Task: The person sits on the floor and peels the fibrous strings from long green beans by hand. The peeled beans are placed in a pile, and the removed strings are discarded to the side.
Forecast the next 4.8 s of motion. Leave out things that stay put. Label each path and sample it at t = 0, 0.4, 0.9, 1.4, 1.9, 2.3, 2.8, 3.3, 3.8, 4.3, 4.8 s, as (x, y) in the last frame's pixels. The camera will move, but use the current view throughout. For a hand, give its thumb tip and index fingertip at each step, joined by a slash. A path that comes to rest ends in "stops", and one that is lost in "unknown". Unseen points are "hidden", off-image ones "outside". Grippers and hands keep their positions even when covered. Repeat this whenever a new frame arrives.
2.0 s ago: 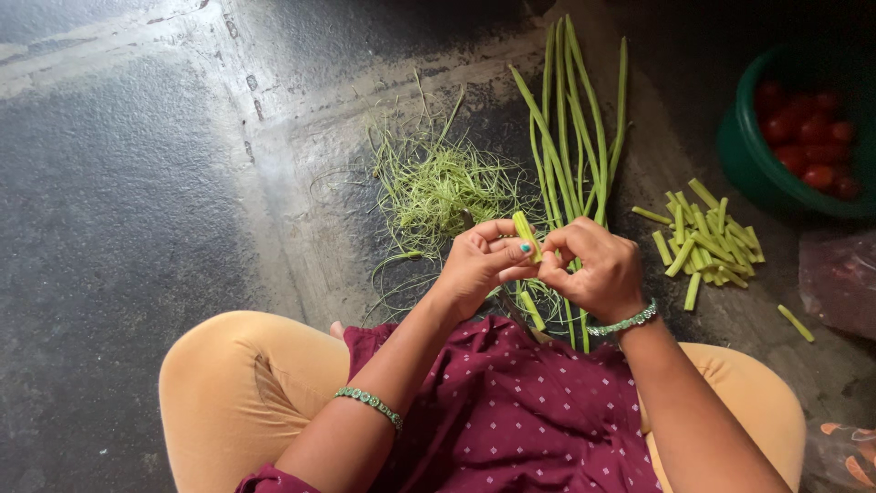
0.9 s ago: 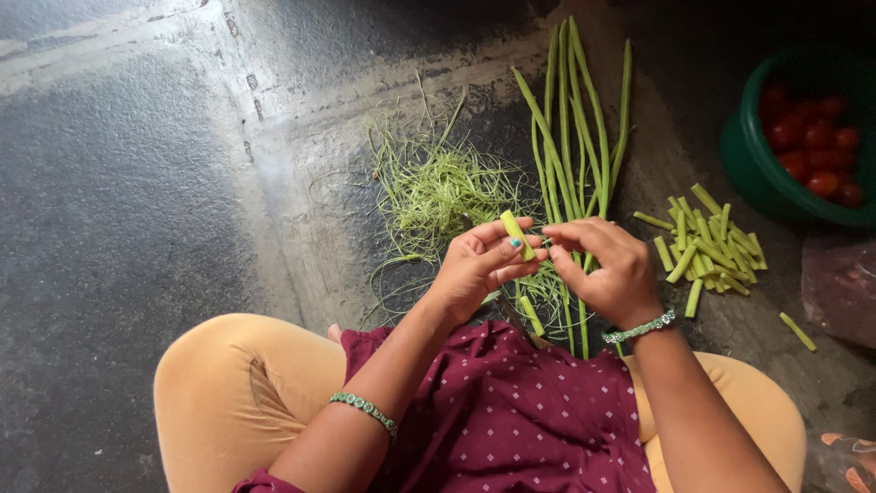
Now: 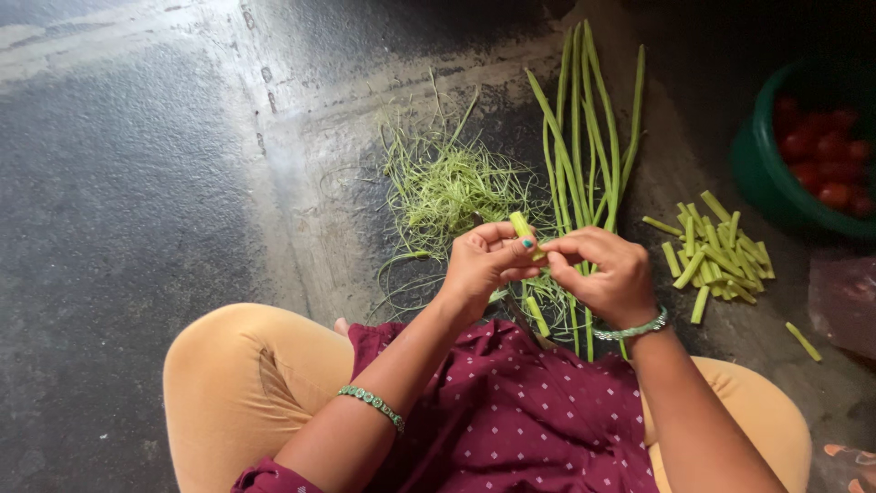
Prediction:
right hand: (551, 253)/(548, 244) (549, 261)/(554, 257) (559, 251)/(567, 252) (622, 212)/(623, 212) (562, 257)/(561, 239) (555, 257)/(560, 255) (557, 260)/(563, 259) (588, 238)/(594, 237) (551, 255)/(550, 244) (556, 253)/(559, 254) (551, 258)/(566, 243)

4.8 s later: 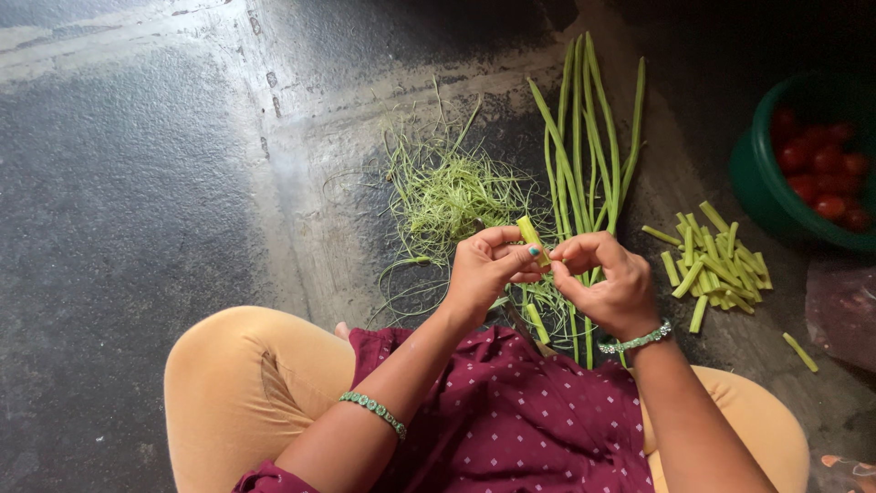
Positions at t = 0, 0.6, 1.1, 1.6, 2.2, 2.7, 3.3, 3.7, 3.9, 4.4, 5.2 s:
short peeled green bean piece: (532, 241) (538, 243) (542, 258) (539, 248) (541, 264) (537, 274) (532, 278) (530, 268) (564, 266) (817, 202) hidden
left hand: (530, 245)/(534, 237) (536, 252)/(542, 239) (537, 263)/(551, 253) (522, 246)/(531, 255) (528, 266)/(531, 259) (522, 272)/(523, 264) (514, 276)/(515, 259) (502, 258)/(504, 244) (530, 258)/(534, 248) (500, 260)/(510, 248) (491, 215)/(478, 218)
right hand: (554, 265)/(569, 250) (555, 263)/(589, 242) (605, 232)/(612, 225) (566, 254)/(555, 247) (545, 281)/(544, 253) (546, 285)/(546, 276) (549, 285)/(547, 270) (549, 294)/(553, 274) (559, 278)/(558, 261) (822, 208)/(839, 185) (786, 227)/(781, 204)

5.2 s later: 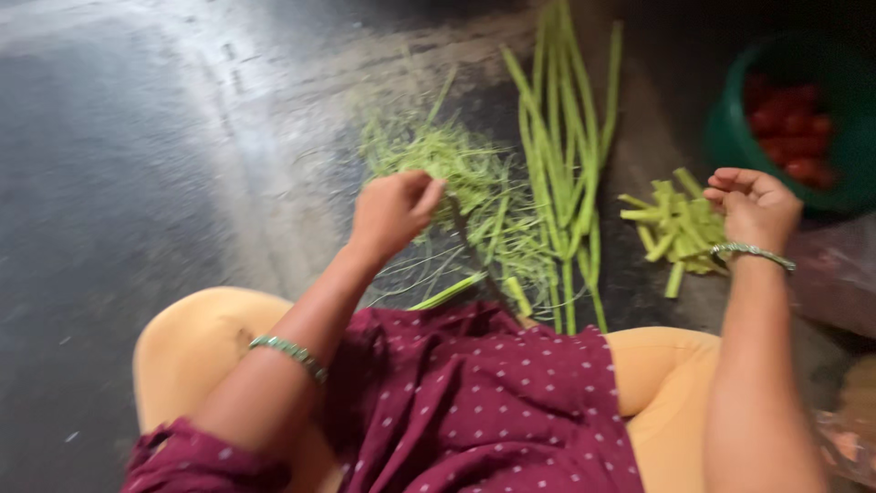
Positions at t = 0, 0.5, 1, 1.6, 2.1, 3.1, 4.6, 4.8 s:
longer green bean segment: (448, 292) (421, 291) (504, 259) (509, 284) (505, 247) (352, 159) (502, 262) (498, 304)
left hand: (442, 192)/(430, 197) (444, 278)/(436, 273) (503, 252)/(518, 265) (508, 294)/(504, 281) (494, 259)/(492, 254) (358, 155)/(349, 140) (505, 291)/(486, 288) (490, 314)/(464, 302)
right hand: (724, 201)/(719, 179) (603, 220)/(581, 207) (503, 276)/(509, 212) (507, 290)/(504, 259) (508, 252)/(521, 252) (632, 318)/(618, 293) (516, 304)/(515, 297) (509, 305)/(505, 287)

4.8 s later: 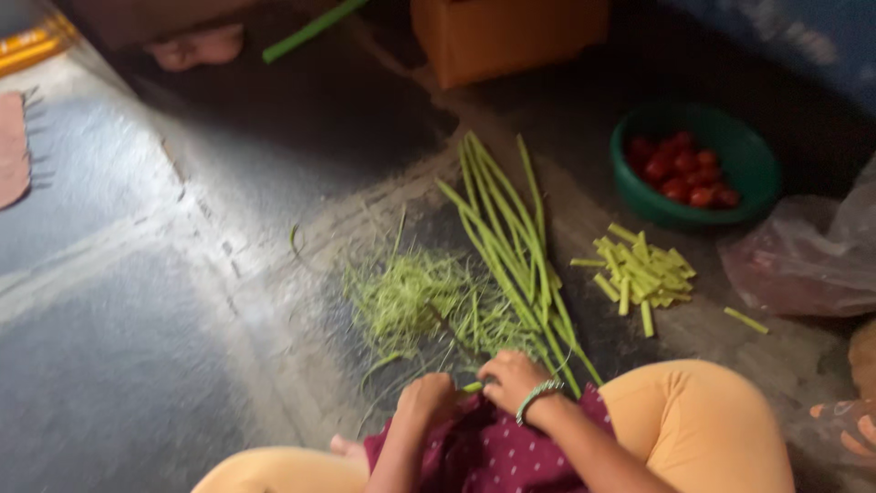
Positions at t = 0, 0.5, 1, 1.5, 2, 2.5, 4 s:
longer green bean segment: (474, 388) (490, 372) (492, 399) (477, 346) (479, 342) (455, 331) (410, 341)
short pale green bean piece: (488, 378) (488, 378) (488, 378) (488, 378) (488, 378) (488, 378) (480, 344)
left hand: (472, 400)/(447, 395) (489, 382)/(479, 384) (484, 419)/(464, 410) (448, 440)/(437, 424) (439, 430)/(430, 419) (455, 413)/(434, 406) (409, 355)/(419, 340)
right hand: (486, 386)/(477, 368) (498, 368)/(478, 365) (517, 374)/(515, 370) (512, 342)/(515, 340) (498, 375)/(517, 357) (467, 346)/(474, 333) (472, 338)/(468, 327)

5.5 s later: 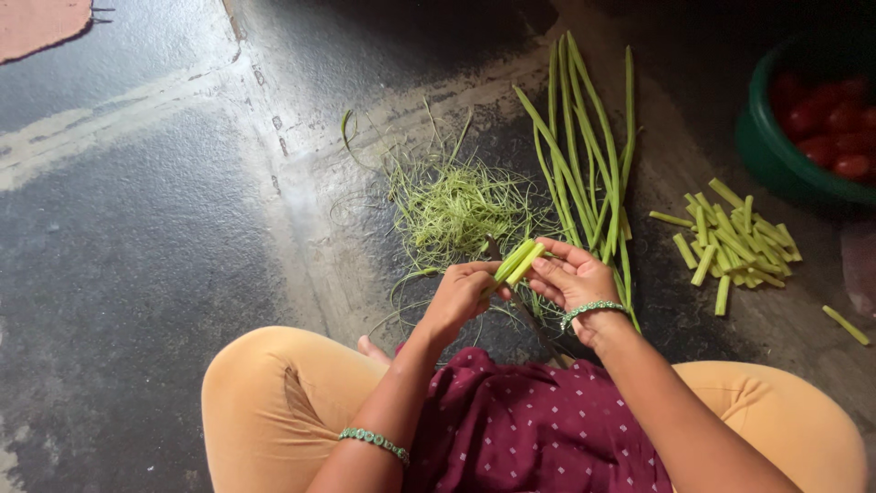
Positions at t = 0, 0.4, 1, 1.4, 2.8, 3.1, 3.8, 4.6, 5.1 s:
longer green bean segment: (509, 264) (512, 262) (506, 261) (520, 269) (516, 253) (515, 250) (513, 254) (521, 253) (559, 252)
short pale green bean piece: (526, 263) (526, 260) (565, 273) (600, 302) stops
left hand: (489, 281)/(513, 266) (494, 281)/(515, 249) (493, 280)/(502, 269) (498, 289)/(500, 272) (495, 272)/(493, 262) (497, 270)/(492, 259) (497, 270)/(490, 262) (499, 267)/(495, 264) (540, 270)/(523, 267)
right hand: (540, 260)/(538, 244) (540, 255)/(538, 241) (570, 267)/(567, 258) (534, 280)/(518, 246) (514, 254)/(507, 249) (513, 253)/(508, 247) (510, 252)/(506, 252) (516, 252)/(516, 256) (564, 254)/(561, 237)

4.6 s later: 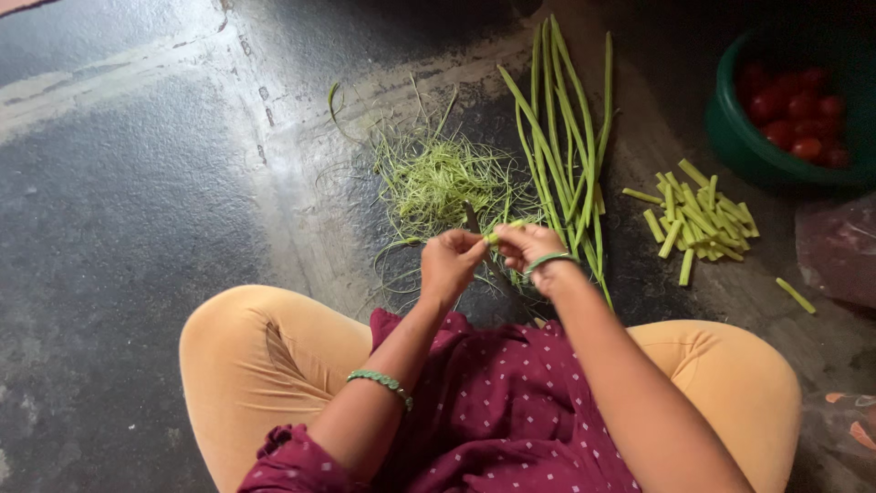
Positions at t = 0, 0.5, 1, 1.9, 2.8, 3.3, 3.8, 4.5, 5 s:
longer green bean segment: (504, 231) (537, 223) (543, 217) (605, 243) hidden hidden (441, 174) (517, 237) (515, 222)
green bean end with trailing strings: hidden hidden (520, 231) (467, 268) (457, 322) stops
left hand: (483, 243)/(480, 242) (520, 237)/(504, 236) (524, 245)/(512, 238) (472, 244)/(450, 226) (315, 133)/(316, 120) (466, 173)/(459, 180) (409, 140)/(421, 146) (510, 224)/(505, 225) (508, 226)/(512, 218)
right hand: (499, 231)/(500, 236) (542, 225)/(540, 211) (546, 218)/(547, 206) (601, 231)/(604, 220) outside outside (519, 473)/(520, 427) (532, 245)/(525, 232) (534, 247)/(524, 243)

